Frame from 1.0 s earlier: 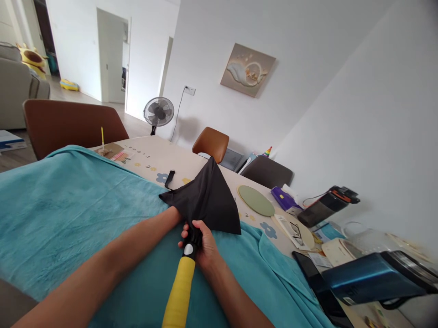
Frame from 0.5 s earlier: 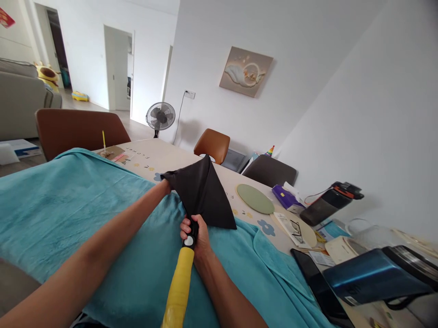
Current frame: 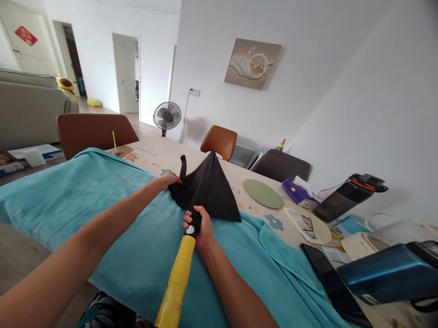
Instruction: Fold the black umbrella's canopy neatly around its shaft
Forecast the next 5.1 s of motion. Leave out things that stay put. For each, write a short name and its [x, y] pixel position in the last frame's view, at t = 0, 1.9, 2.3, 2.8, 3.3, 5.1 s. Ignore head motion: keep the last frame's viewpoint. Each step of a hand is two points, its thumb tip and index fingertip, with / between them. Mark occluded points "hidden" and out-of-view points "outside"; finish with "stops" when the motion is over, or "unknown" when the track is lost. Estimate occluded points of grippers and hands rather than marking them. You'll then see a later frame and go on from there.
black umbrella with yellow handle: [198, 202] [200, 203] [199, 204] [199, 204] [200, 202] [208, 199]
right hand: [195, 206]/[193, 212] [194, 203]/[194, 205] [191, 205]/[191, 208] [192, 206]/[192, 207] [199, 198]/[193, 206] [200, 198]/[201, 200]

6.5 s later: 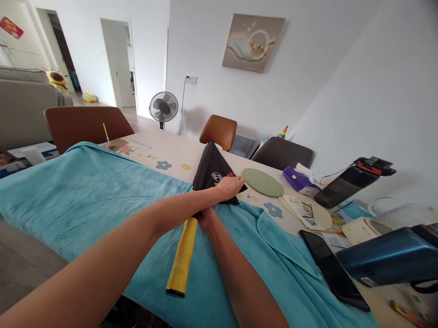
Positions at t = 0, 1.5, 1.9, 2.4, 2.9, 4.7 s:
left hand: [239, 184]/[241, 185] [189, 178]/[182, 179] [197, 184]/[195, 183] [208, 167]/[209, 165] [210, 173]/[208, 179] [233, 172]/[240, 167]
right hand: [198, 189]/[193, 187] [198, 185]/[195, 191] [203, 181]/[197, 187] [203, 180]/[199, 185] [197, 183]/[194, 188] [183, 196]/[183, 195]

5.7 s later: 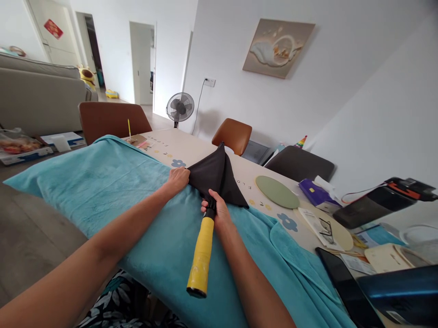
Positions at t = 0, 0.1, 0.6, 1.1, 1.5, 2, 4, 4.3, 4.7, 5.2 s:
black umbrella with yellow handle: [214, 190] [214, 190] [215, 191] [217, 195] [215, 193] [213, 192] [225, 187] [221, 191] [211, 190] [217, 190]
left hand: [186, 175]/[188, 178] [186, 174]/[189, 176] [187, 169]/[191, 169] [195, 171]/[195, 171] [225, 181]/[214, 178] [221, 177]/[215, 178] unknown
right hand: [209, 189]/[209, 197] [210, 189]/[209, 197] [210, 190]/[207, 191] [206, 198]/[211, 200] [204, 196]/[209, 198] [208, 194]/[205, 194] [218, 188]/[219, 189] [213, 194]/[215, 196] [203, 190]/[202, 194] [208, 192]/[210, 195]

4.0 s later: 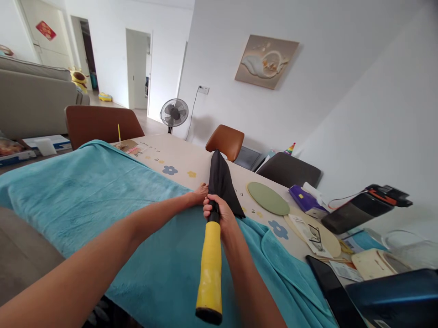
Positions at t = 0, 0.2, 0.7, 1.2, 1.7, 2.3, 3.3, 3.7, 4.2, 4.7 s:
black umbrella with yellow handle: [215, 195] [212, 199] [201, 198] [207, 198] [214, 198] stops
right hand: [208, 196]/[209, 198] [203, 202]/[206, 205] [193, 198]/[191, 202] [198, 200]/[200, 203] [205, 200]/[206, 204] stops

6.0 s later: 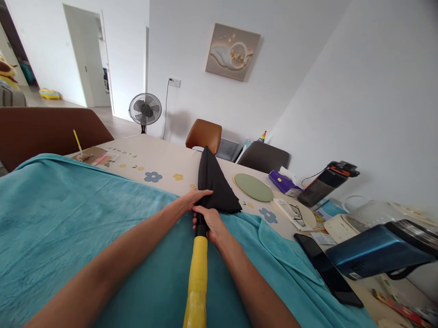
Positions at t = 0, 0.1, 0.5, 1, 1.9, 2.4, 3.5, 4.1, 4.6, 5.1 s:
left hand: [213, 192]/[209, 196] [211, 193]/[207, 196] [210, 192]/[206, 196] [210, 192]/[206, 196] [210, 192]/[206, 195] [210, 192]/[206, 197] [232, 200]/[239, 203] [218, 171]/[222, 170] [172, 178]/[173, 178] [166, 180]/[167, 179]

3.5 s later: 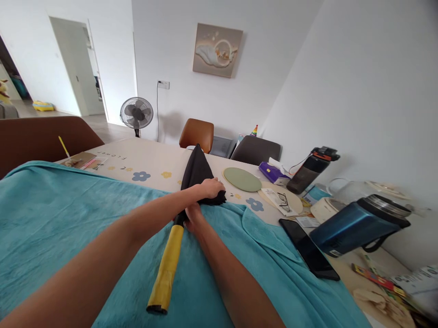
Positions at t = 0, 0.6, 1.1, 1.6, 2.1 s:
left hand: [216, 190]/[224, 193] [200, 163]/[204, 163] [158, 175]/[159, 175] [153, 177]/[155, 176] [152, 179]/[154, 179]

